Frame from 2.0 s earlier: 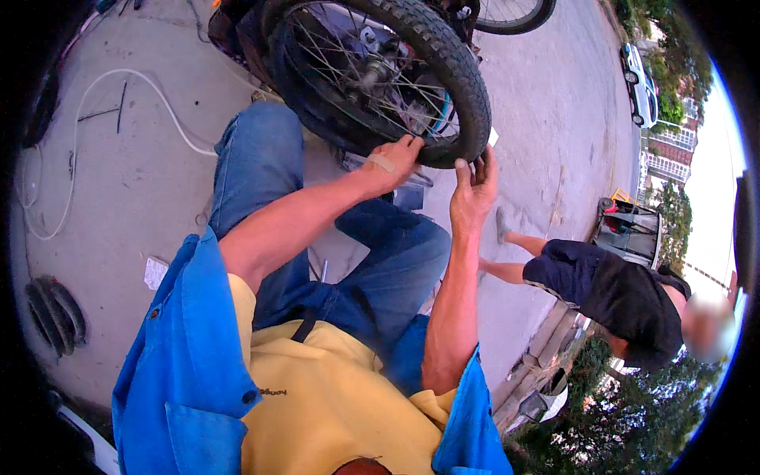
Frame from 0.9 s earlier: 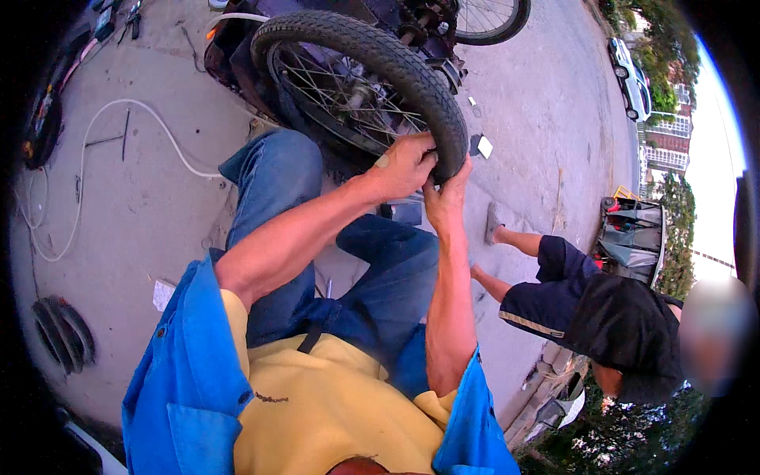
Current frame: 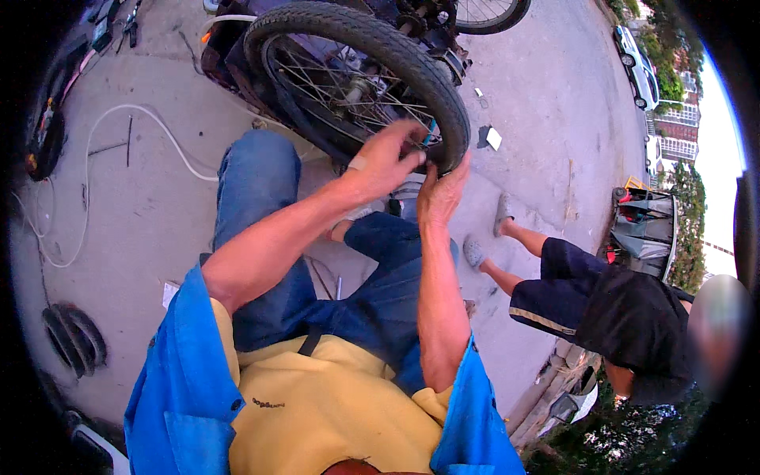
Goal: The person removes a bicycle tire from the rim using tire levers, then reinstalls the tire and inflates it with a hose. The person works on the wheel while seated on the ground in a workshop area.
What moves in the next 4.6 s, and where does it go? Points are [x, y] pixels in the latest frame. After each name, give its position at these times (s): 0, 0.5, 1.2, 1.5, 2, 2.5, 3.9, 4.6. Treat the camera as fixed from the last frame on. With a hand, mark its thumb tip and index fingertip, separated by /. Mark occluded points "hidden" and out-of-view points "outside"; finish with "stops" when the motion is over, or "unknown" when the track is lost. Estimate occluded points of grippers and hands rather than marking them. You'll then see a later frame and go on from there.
black rubber inner tube: [332, 147] [340, 161] [344, 157] [335, 151] [365, 164] [351, 154] stops
left hand: [418, 161]/[423, 133] [394, 152]/[395, 139] [436, 154]/[446, 141] [432, 154]/[447, 139] [417, 185]/[418, 167] [422, 155]/[426, 139] [423, 155]/[423, 139] [435, 163]/[450, 143]

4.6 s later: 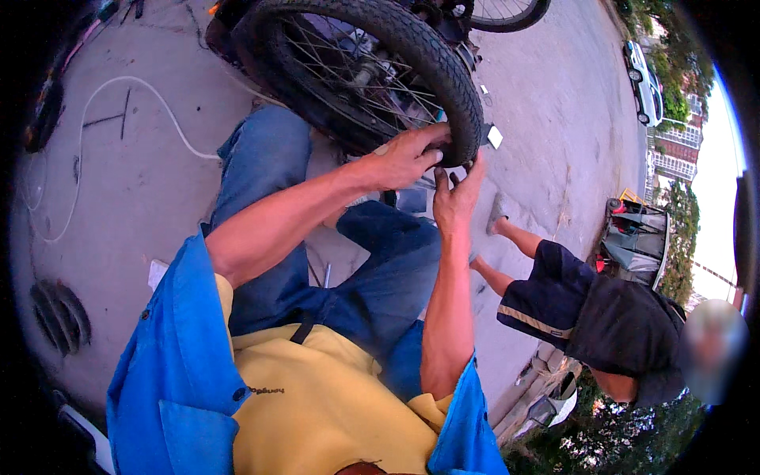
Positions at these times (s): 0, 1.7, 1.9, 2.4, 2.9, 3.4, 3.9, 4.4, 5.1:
spoked wheel with black tire: [366, 71] [370, 72] [365, 70] [365, 70] [370, 72] [370, 69] [376, 69] [391, 68] [371, 77]
black rubber inner tube: [354, 138] [341, 126] [347, 132] [357, 135] hidden hidden hidden hidden hidden
left hand: [441, 155]/[458, 136] [412, 145]/[421, 129] [419, 158]/[427, 137] [436, 149]/[439, 133] [446, 161]/[445, 146] [449, 123]/[456, 98] [364, 30]/[380, 22] [400, 31]/outside [454, 48]/outside
right hand: [440, 168]/[475, 145] [440, 164]/[478, 146] [437, 155]/[476, 141] [435, 159]/[476, 144] [448, 172]/[476, 148] [447, 157]/[487, 137] [458, 128]/[486, 110] [456, 81]/[481, 68] [486, 75]/[483, 79]

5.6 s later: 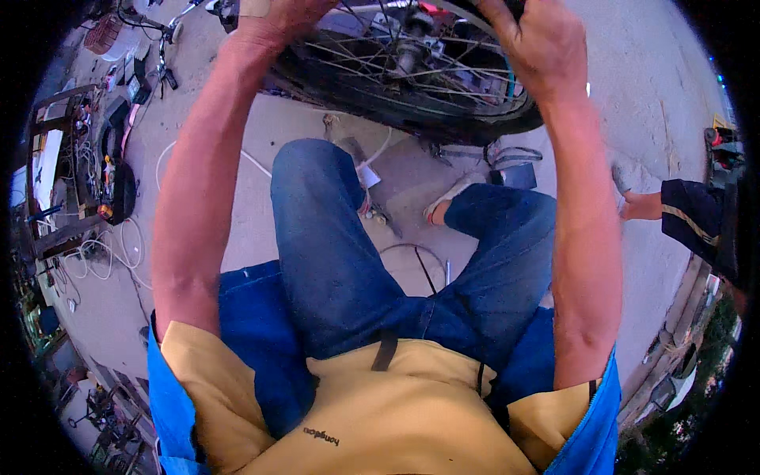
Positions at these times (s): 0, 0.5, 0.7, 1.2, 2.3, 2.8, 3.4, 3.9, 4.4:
spoked wheel with black tire: [404, 50] [409, 36] [415, 36] [422, 38] [414, 41] [450, 46] [447, 50] [429, 35] [445, 48]
left hand: outside outside outside outside [281, 12]/outside [410, 22]/outside [357, 4]/outside [310, 12]/outside [408, 21]/outside
right hand: outside [488, 18]/[518, 7] [492, 33]/[530, 18] [506, 61]/[539, 53] [515, 69]/[535, 68] [505, 74]/[541, 58] [511, 83]/[546, 74] [503, 52]/[531, 43] [505, 81]/[542, 69]

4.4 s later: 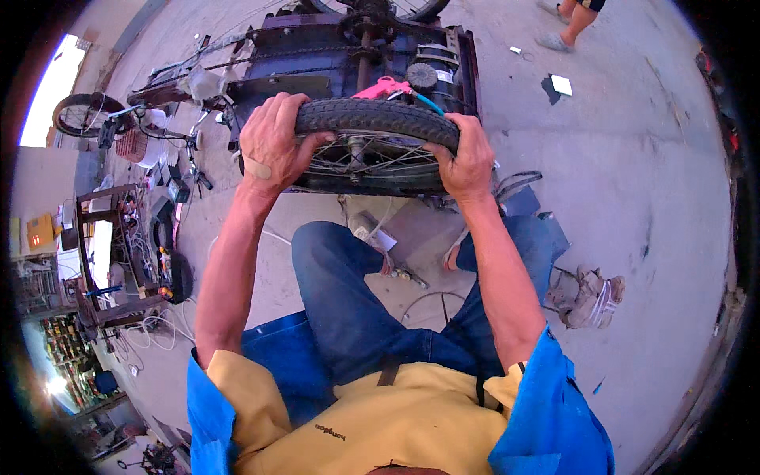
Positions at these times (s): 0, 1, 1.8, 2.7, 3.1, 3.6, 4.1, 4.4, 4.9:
left hand: [328, 134]/[305, 99] [276, 137]/[255, 111] [329, 125]/[309, 96] [296, 128]/[275, 105] [295, 129]/[277, 102] [439, 218]/[435, 185] [451, 195]/[446, 177] [461, 190]/[461, 179] [346, 163]/[316, 125]
right hand: [425, 140]/[450, 115] [400, 120]/[422, 98] [426, 131]/[446, 108] [442, 139]/[461, 122] [443, 144]/[460, 124] [467, 144]/[473, 129] [461, 148]/[477, 123] [456, 146]/[474, 122] [455, 126]/[463, 108]

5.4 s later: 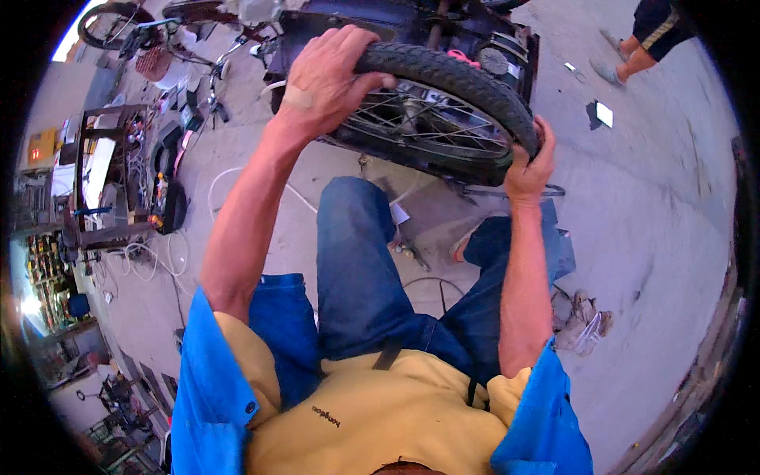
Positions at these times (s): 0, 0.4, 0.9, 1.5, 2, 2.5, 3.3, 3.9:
spoked wheel with black tire: [413, 107] [425, 105] [431, 109] [450, 113] [426, 107] [419, 108] [413, 108] [405, 103]
left hand: [379, 77]/[372, 38] [356, 79]/[346, 44] [429, 97]/[433, 54] [434, 104]/[445, 57] [437, 101]/[454, 54] [493, 197]/[493, 160] [510, 199]/[509, 162] [515, 200]/[518, 160]
right hand: [513, 136]/[534, 119] [503, 124]/[519, 113] [490, 125]/[513, 99] [487, 128]/[511, 109] [500, 129]/[516, 120] [506, 115]/[527, 98] [491, 102]/[512, 88] [479, 99]/[495, 70]

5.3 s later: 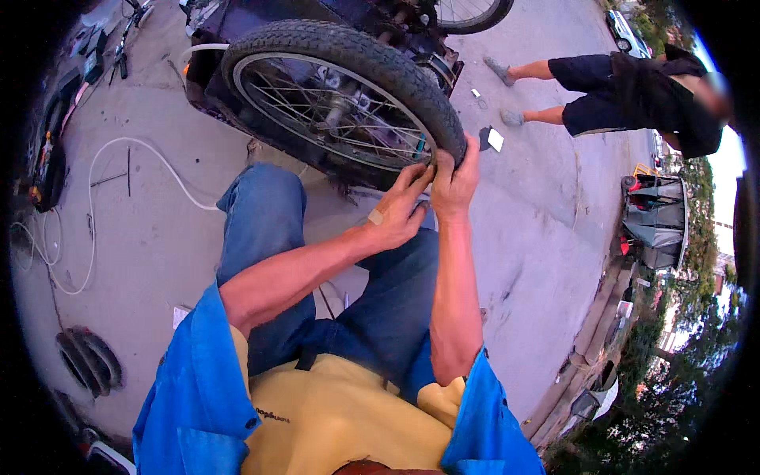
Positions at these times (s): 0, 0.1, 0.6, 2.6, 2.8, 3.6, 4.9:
spoked wheel with black tire: [342, 100] [339, 103] [340, 104] [341, 104] [338, 105] [340, 106] [288, 125]
left hand: [420, 208]/[430, 170] [421, 208]/[430, 169] [420, 204]/[433, 169] [416, 150]/[422, 146] [419, 148]/[423, 147] [420, 148]/[425, 153] [387, 164]/[392, 169]
right hand: [438, 146]/[452, 129] [442, 146]/[453, 132] [440, 152]/[454, 133] [436, 161]/[455, 138] [436, 157]/[455, 133] [435, 165]/[453, 138] [394, 192]/[386, 192]

